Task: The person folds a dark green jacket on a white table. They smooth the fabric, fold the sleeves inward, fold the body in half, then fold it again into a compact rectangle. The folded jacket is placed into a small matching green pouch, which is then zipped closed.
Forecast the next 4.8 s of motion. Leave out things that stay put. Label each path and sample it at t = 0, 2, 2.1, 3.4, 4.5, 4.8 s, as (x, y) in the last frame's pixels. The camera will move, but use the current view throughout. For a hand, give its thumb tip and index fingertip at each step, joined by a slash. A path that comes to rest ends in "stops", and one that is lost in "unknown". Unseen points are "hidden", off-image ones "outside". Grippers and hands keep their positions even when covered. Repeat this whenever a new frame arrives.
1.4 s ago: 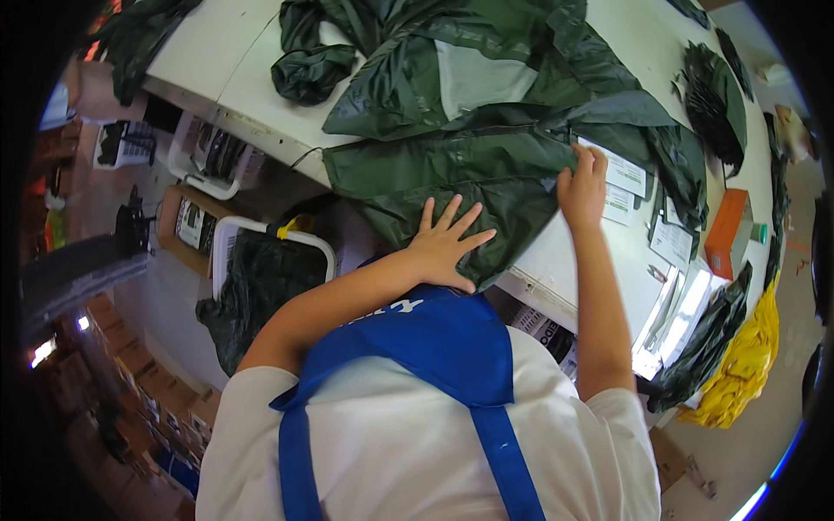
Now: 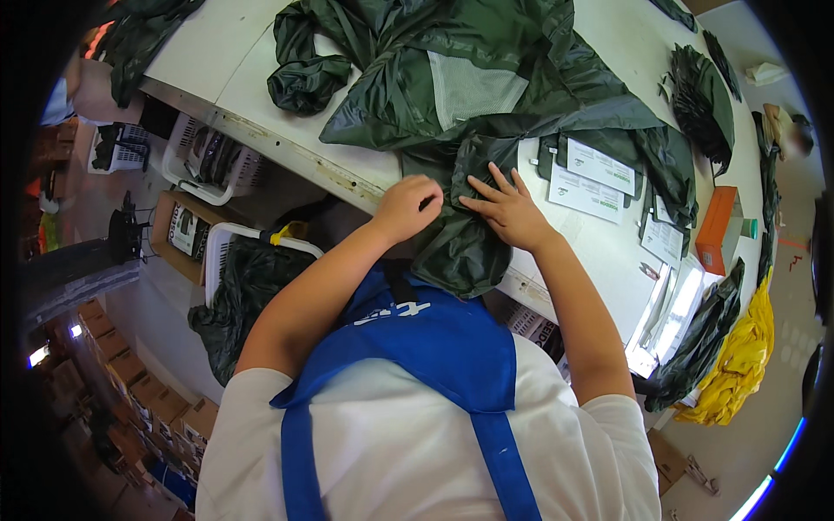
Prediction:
dark green jacket: (476, 85) (462, 78) (469, 80) (460, 61) (458, 56) (457, 55)
left hand: (440, 210)/(449, 195) (456, 197)/(451, 187) (461, 197)/(457, 186) (444, 192)/(445, 180) (400, 142)/(408, 135) (405, 139)/(406, 138)
right hand: (489, 215)/(465, 200) (475, 216)/(471, 200) (476, 215)/(473, 200) (506, 137)/(507, 136) (491, 155)/(494, 149) (490, 167)/(491, 146)

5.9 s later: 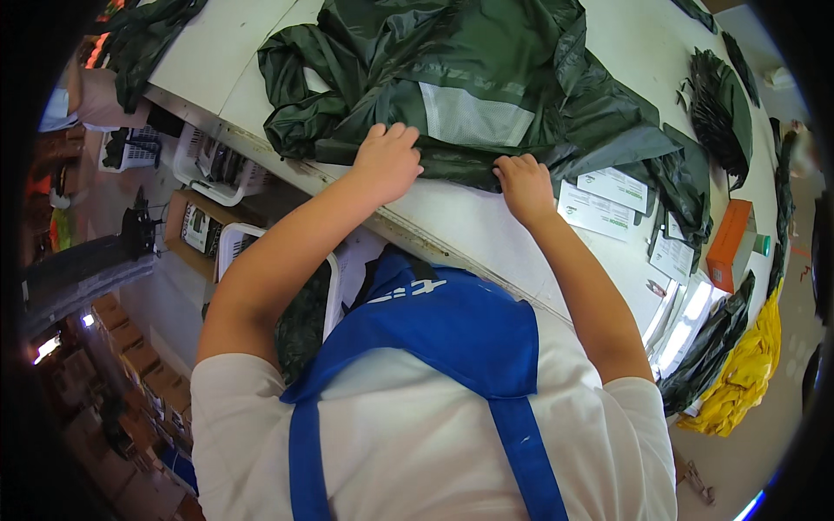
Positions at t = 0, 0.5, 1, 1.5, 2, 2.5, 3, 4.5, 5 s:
dark green jacket: (463, 72) (466, 81) (464, 78) (471, 81) (470, 89) (498, 115) (519, 127) (537, 118) (534, 111)
small thread snips: (658, 289) (658, 289) (658, 289) (658, 289) (658, 289) (658, 289) (668, 286) (677, 291) (619, 289)
left hand: (422, 171)/(428, 153) (497, 181)/(497, 170) (507, 186)/(501, 183) (388, 163)/(386, 157) (464, 229)/(477, 216) (305, 191)/(296, 176) (417, 132)/(404, 104) (521, 190)/(548, 145) (541, 215)/(556, 160)
right hand: (498, 171)/(501, 166) (536, 180)/(527, 155) (524, 184)/(521, 167) (554, 196)/(559, 191) (489, 163)/(505, 141) (594, 189)/(595, 183) (658, 282)/(658, 281) (648, 265)/(652, 208) (577, 263)/(611, 240)

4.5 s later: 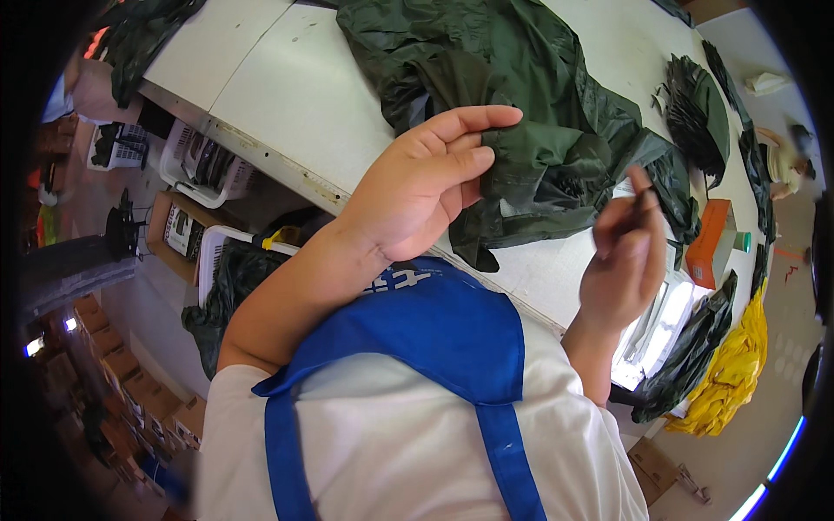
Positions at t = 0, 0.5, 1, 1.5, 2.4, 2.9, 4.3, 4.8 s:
dark green jacket: (502, 91) (498, 85) (497, 89) (504, 103) (488, 90) (491, 89) (498, 93) (483, 78)
small thread snips: (640, 206) (576, 206) (555, 218) (549, 224) (517, 164) hidden (659, 207) (598, 162)
left hand: (489, 153)/(514, 117) (508, 176)/(521, 130) (517, 194)/(500, 149) (516, 204)/(494, 160) (452, 211)/(455, 187) (476, 166)/(436, 80) (493, 214)/(486, 133) (468, 234)/(505, 237)
right hand: (618, 223)/(616, 174) (547, 227)/(579, 205) (540, 238)/(571, 219) (537, 241)/(564, 224) (490, 192)/(482, 157) (544, 148)/(506, 117) (631, 206)/(627, 175) (538, 153)/(552, 147)

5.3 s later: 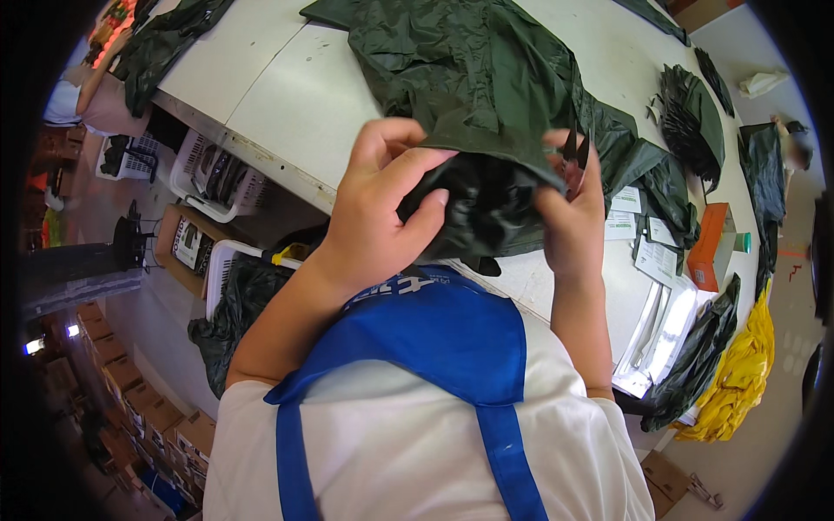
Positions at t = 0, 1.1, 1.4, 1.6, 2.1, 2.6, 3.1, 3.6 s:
dark green jacket: (482, 98) (484, 100) (475, 84) (478, 99) (441, 133) (408, 118) (398, 95) (419, 97)
small thread snips: (576, 151) (534, 171) (520, 171) (496, 153) (454, 123) (428, 106) (437, 118) (571, 68)
left hand: (435, 192)/(453, 150) (437, 188)/(425, 144) (402, 219)/(410, 201) (225, 204)/(212, 164) (207, 173)/(207, 158) (336, 136)/(338, 126) (320, 123)/(317, 116) (355, 145)/(365, 112)
right hand: (533, 173)/(543, 162) (495, 198)/(516, 178) (482, 191)/(501, 175) (470, 223)/(486, 190) (531, 259)/(528, 251) (436, 109)/(422, 98) (428, 108)/(426, 96) (552, 74)/(568, 73)

